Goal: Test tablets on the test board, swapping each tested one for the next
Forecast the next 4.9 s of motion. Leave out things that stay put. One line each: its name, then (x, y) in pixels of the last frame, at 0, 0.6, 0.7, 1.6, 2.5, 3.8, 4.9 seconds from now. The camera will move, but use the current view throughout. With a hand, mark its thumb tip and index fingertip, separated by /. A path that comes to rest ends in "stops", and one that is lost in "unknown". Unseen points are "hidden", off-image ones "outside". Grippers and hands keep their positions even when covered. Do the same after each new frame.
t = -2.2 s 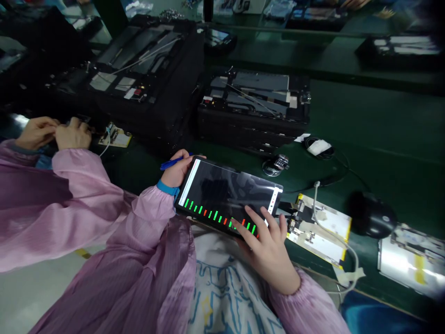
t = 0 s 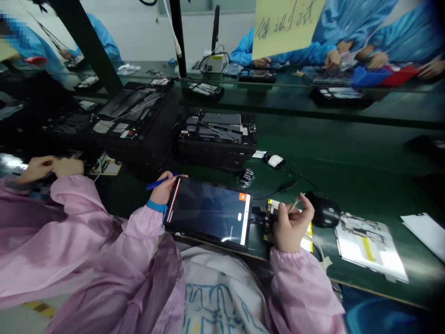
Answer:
white cable: (313, 241) (306, 237) (307, 236) (298, 240) (296, 239) (297, 238) (311, 234)
right hand: (280, 202)/(299, 193) (273, 204)/(275, 204) (272, 209)/(276, 205) (241, 233)/(256, 238) (240, 234)/(246, 239) (245, 230)/(249, 225) (262, 215)/(259, 222)

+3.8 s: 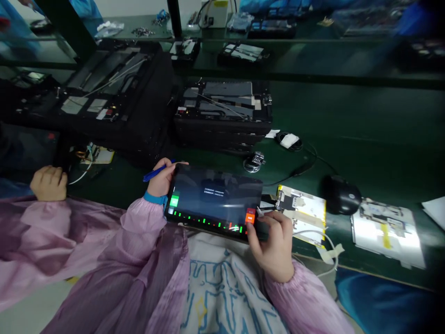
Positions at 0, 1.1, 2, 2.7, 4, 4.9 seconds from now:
white cable: (311, 232) (320, 226) (320, 225) (316, 229) hidden (317, 223)
left hand: (177, 166)/(168, 168) (178, 163)/(164, 165) (184, 161)/(168, 163) (180, 165)/(168, 168) stops
right hand: (252, 224)/(257, 219) (272, 206)/(267, 212) (271, 208)/(266, 215) (266, 214)/(262, 217) (299, 183)/(319, 164) (274, 211)/(264, 204)

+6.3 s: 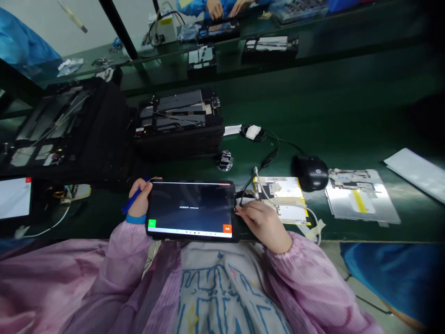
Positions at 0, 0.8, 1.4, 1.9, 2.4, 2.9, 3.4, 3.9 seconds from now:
left hand: (153, 183)/(142, 190) (150, 188)/(140, 194) (149, 189)/(141, 195) (144, 190)/(141, 198) (146, 190)/(142, 197) (149, 187)/(142, 193) stops
right hand: (238, 210)/(241, 220) (237, 217)/(233, 215) (243, 187)/(246, 177) (153, 267)/(144, 238) (241, 216)/(239, 199) (266, 200)/(260, 193) (269, 194)/(269, 193) (268, 193)/(269, 188)

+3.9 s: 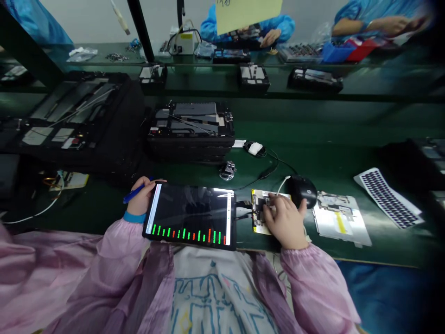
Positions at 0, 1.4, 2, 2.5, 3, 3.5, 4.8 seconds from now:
black tablet: (190, 215) (191, 216) (191, 215) (189, 216) (200, 225) (193, 221) (197, 218)
blue pen: (136, 192) (137, 191) (137, 191) (131, 199) (106, 246) (131, 249) (186, 230)
left hand: (155, 183)/(147, 187) (156, 183)/(146, 187) (156, 182)/(146, 187) (154, 192)/(139, 192) (134, 230)/(109, 244) (149, 240)/(140, 244) (209, 229)/(207, 232)
right hand: (267, 205)/(267, 201) (259, 214)/(258, 209) (262, 212)/(259, 214) (261, 212)/(258, 214) (256, 228)/(241, 222) (231, 225)/(228, 213) (226, 208)/(221, 209)

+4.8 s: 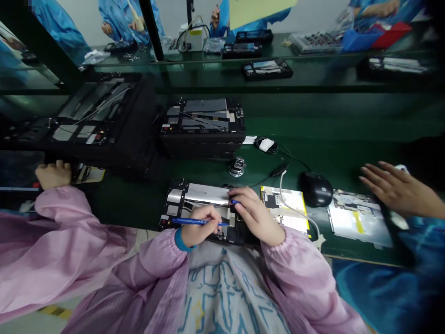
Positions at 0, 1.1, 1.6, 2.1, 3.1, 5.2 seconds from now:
black tablet: (207, 212) (200, 215) (332, 177) (262, 110) (213, 103) (213, 103)
black tablet: (203, 117) (203, 117) (203, 117) (203, 117) (186, 119) (215, 210)
blue pen: (197, 222) (143, 208) (148, 202) (158, 203) (162, 207) hidden
left hand: (220, 221)/(217, 225) (157, 197)/(157, 201) (160, 195)/(164, 199) (171, 194)/(173, 201) (175, 199)/(178, 201) unknown
right hand: (236, 201)/(231, 203) (230, 223)/(239, 199) (385, 182)/(383, 168) (288, 96)/(289, 98) (219, 100)/(225, 98) (255, 242)/(222, 219)

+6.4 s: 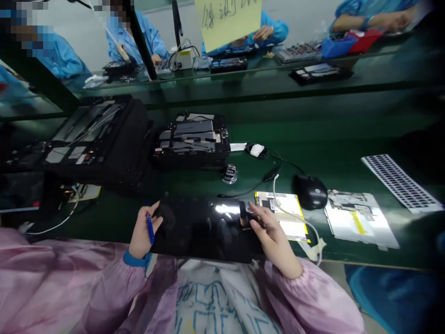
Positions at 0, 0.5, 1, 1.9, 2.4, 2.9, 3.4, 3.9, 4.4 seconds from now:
blue pen: (150, 228) (235, 213) (258, 203) (259, 208) (260, 208) (260, 210) (262, 210) (262, 203) (268, 236)
left hand: (164, 215)/(152, 216) (242, 212)/(240, 206) (259, 200)/(260, 199) (258, 201)/(259, 202) (258, 201)/(260, 204) (259, 203)/(261, 206) (260, 204)/(261, 207) (274, 205)/(265, 197) (276, 234)/(271, 230)
right hand: (250, 219)/(246, 206) (270, 205)/(261, 203) (271, 213)/(267, 208) (265, 221)/(268, 210) (267, 221)/(268, 210) (268, 221)/(268, 209) (267, 221)/(265, 208) (278, 221)/(268, 214) (287, 226)/(287, 228)

